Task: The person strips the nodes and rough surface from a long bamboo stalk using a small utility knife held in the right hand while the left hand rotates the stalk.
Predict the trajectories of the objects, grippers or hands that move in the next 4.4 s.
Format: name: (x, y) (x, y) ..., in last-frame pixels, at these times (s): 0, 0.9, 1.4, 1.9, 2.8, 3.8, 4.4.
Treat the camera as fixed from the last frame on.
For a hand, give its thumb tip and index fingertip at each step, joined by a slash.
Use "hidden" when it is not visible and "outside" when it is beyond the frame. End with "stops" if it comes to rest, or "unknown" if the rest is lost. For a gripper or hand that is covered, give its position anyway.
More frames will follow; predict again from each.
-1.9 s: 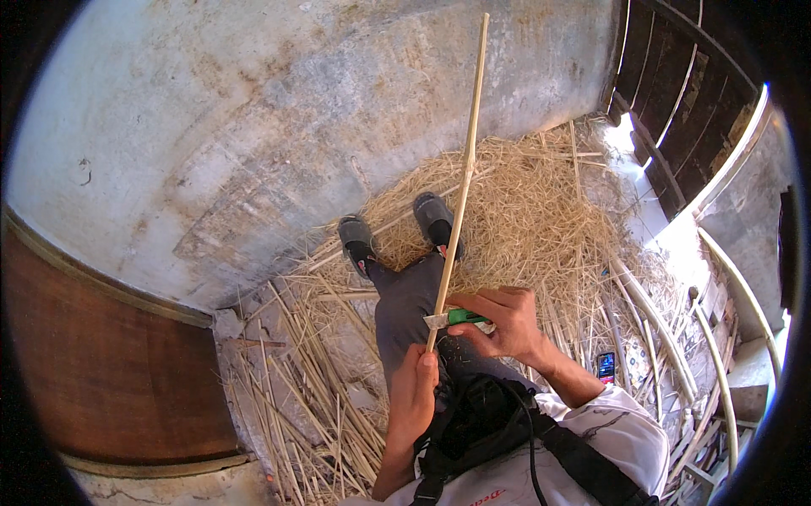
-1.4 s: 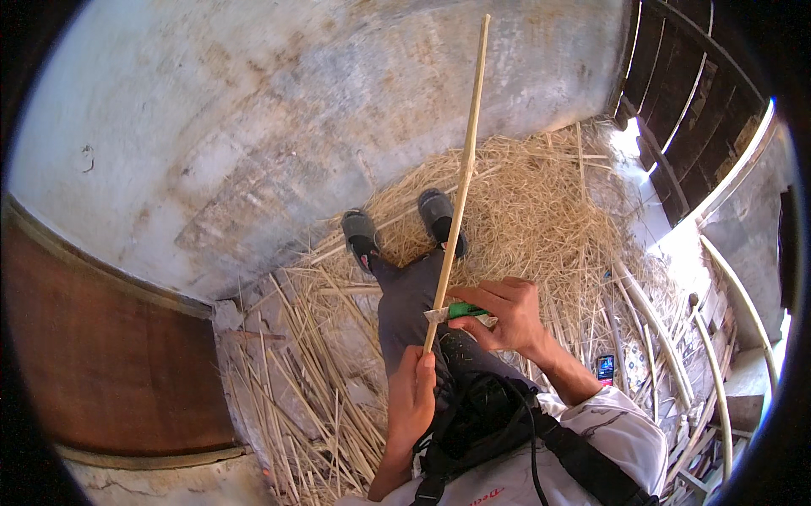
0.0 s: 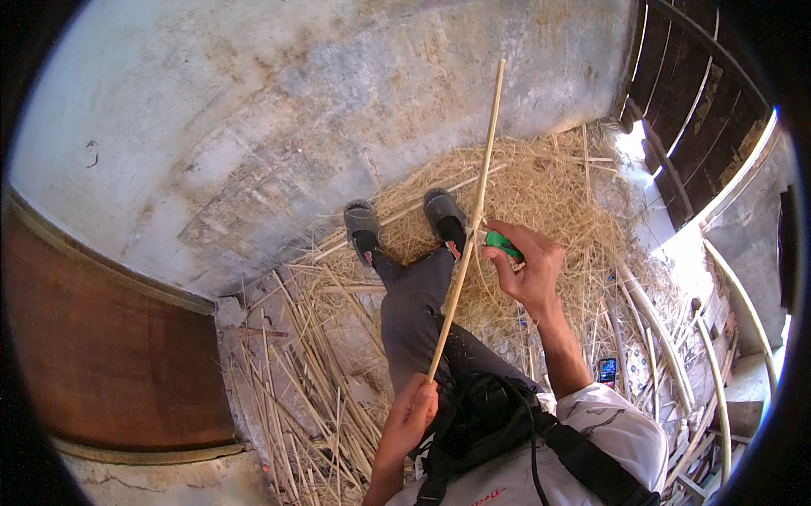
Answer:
long bamboo strip: (471, 235) (485, 230) (482, 232) (404, 247) (460, 227) (460, 245) (457, 262)
green utility knife: (498, 242) (518, 235) (516, 236) (527, 212) (514, 227) (497, 275) (514, 257)
left hand: (428, 385)/(436, 392) (433, 381)/(432, 395) (430, 379)/(426, 385) (401, 375)/(400, 382) (428, 367)/(429, 377) (463, 322)/(443, 288) (451, 273)/(471, 274)
right hand: (482, 250)/(492, 225) (503, 242)/(514, 220) (503, 241)/(512, 219) (523, 219)/(514, 211) (474, 228)/(475, 223) (483, 263)/(478, 245) (482, 262)/(479, 253)

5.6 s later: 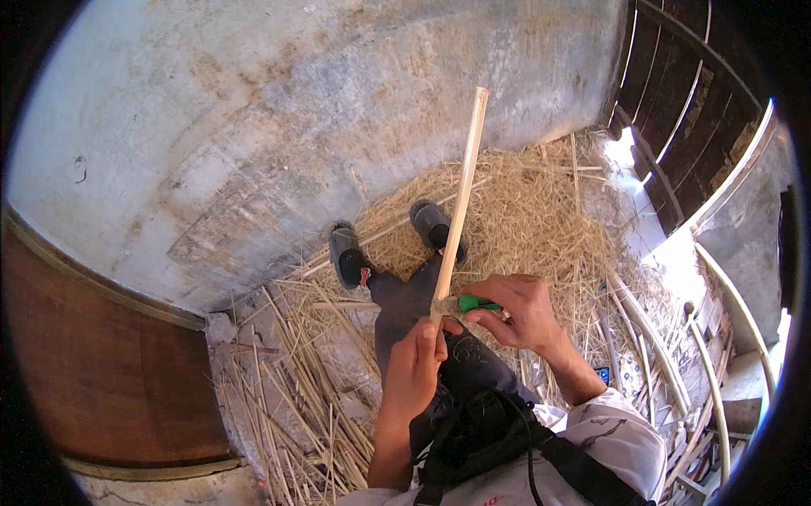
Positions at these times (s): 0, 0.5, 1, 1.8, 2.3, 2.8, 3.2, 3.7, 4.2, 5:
long bamboo strip: (441, 293) (428, 312) (424, 327) (420, 335) (423, 334) (461, 356) (419, 339) (422, 340) (427, 339) (409, 341)
green utility knife: (469, 304) (459, 308) (457, 298) (459, 278) (457, 297) (517, 199) (458, 304) (452, 321) (465, 284) (461, 270)
left hand: (424, 323)/(452, 331) (423, 338)/(439, 341) (420, 350)/(433, 354) (418, 355)/(428, 347) (423, 351)/(429, 345) (451, 385)/(446, 382) (424, 352)/(420, 344) (426, 356)/(433, 356) (424, 368)/(437, 372) (410, 363)/(418, 375)
right hand: (466, 321)/(469, 296) (457, 324)/(458, 293) (455, 313)/(459, 284) (455, 290)/(460, 273) (452, 313)/(456, 292) (514, 203)/(512, 204) (455, 315)/(454, 294) (447, 339)/(447, 313) (454, 303)/(459, 279) (461, 277)/(458, 275)

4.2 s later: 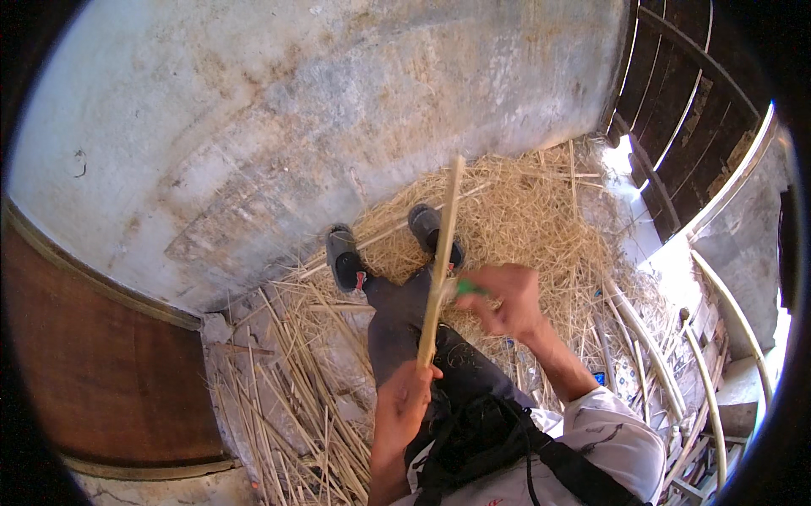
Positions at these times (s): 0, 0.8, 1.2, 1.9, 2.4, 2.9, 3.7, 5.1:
long bamboo strip: (427, 342) (408, 343) (426, 342) (432, 356) (432, 354) (425, 351) (419, 355) (428, 346)
green utility knife: (465, 287) (461, 273) (449, 333) (483, 226) (463, 290) (451, 334) (452, 315) (469, 267)
left hand: (423, 370)/(436, 374) (409, 366)/(417, 377) (418, 360)/(436, 379) (428, 380)/(433, 393) (417, 363)/(439, 394) (410, 356)/(430, 379) (407, 364)/(423, 393) (422, 361)/(433, 370)
right hand: (454, 306)/(459, 282) (461, 280)/(458, 279) (446, 352)/(448, 323) (478, 234)/(487, 223) (461, 301)/(458, 288) (447, 350)/(446, 328) (449, 330)/(450, 309) (444, 280)/(433, 287)

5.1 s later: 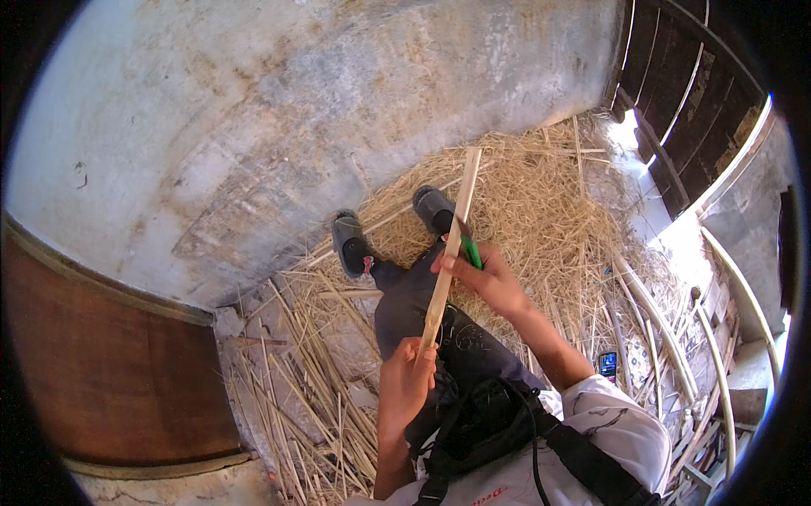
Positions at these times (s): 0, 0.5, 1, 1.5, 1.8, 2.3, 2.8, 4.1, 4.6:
long bamboo strip: (431, 329) (427, 292) (435, 288) (426, 297) (427, 299) (410, 310) (433, 298) (436, 306) (427, 341)
green utility knife: (470, 247) (470, 287) (455, 319) (450, 312) (453, 309) (497, 249) (459, 307) (461, 306) (537, 175)
left hand: (425, 344)/(438, 353) (417, 343)/(434, 353) (417, 346)/(425, 372) (408, 350)/(419, 377) (412, 352)/(420, 375) (401, 358)/(414, 379) (417, 357)/(428, 385) (421, 363)/(432, 390) (414, 394)/(422, 417)
right hand: (444, 261)/(435, 269) (461, 302)/(460, 284) (451, 336)/(455, 309) (447, 327)/(449, 300) (449, 319)/(454, 290) (489, 260)/(488, 249) (453, 323)/(456, 297) (458, 314)/(463, 291) (532, 186)/(528, 190)

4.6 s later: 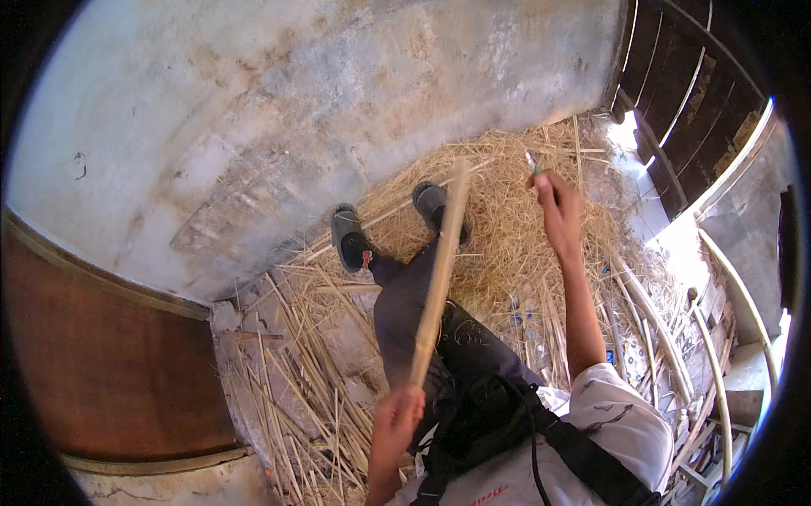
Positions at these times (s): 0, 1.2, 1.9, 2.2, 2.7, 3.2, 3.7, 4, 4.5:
long bamboo strip: (427, 335) (420, 332) (421, 317) (423, 328) (412, 334) (405, 346) (410, 344) (417, 348) (426, 346)
green utility knife: (537, 172) (484, 268) (451, 289) (469, 236) (457, 226) (463, 249) (459, 280) (461, 280) (472, 242)
left hand: (414, 389)/(421, 412) (404, 375)/(411, 402) (404, 368)/(416, 397) (403, 371)/(411, 399) (405, 376)/(410, 399) (419, 376)/(414, 383) (425, 371)/(420, 381) (433, 372)/(427, 383) (434, 381)/(429, 394)
right hand: (532, 182)/(529, 186) (475, 279)/(474, 261) (446, 307)/(453, 281) (448, 264)/(457, 245) (447, 240)/(454, 227) (449, 267)/(453, 243) (449, 300)/(447, 276) (453, 300)/(452, 275) (461, 258)/(472, 234)

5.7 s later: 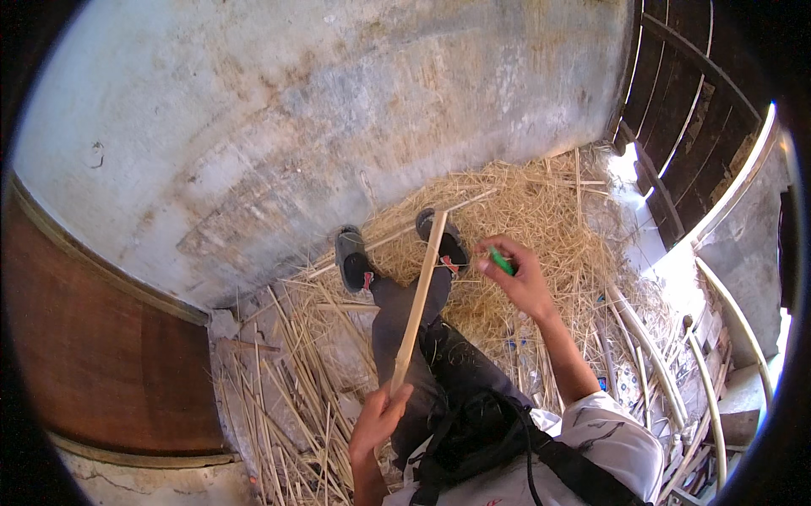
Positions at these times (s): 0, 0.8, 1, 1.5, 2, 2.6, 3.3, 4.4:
long bamboo strip: (403, 359) (424, 364) (424, 364) (425, 370) (424, 374) (409, 362) (418, 364) (386, 364)
green utility knife: (498, 258) (505, 283) (509, 285) (496, 287) (546, 265) (487, 279) (470, 274) (520, 217)
left hand: (408, 386)/(406, 398) (422, 391)/(419, 407) (423, 392)/(419, 408) (419, 398)/(424, 412) (407, 398)/(410, 418) (408, 384)/(415, 404) (410, 383)/(418, 411) (385, 388)/(395, 414)
right hand: (478, 262)/(479, 249) (462, 282)/(465, 270) (467, 279)/(470, 269) (483, 289)/(469, 271) (508, 266)/(508, 258) (473, 293)/(480, 258) (459, 288)/(464, 265) (512, 221)/(517, 215)

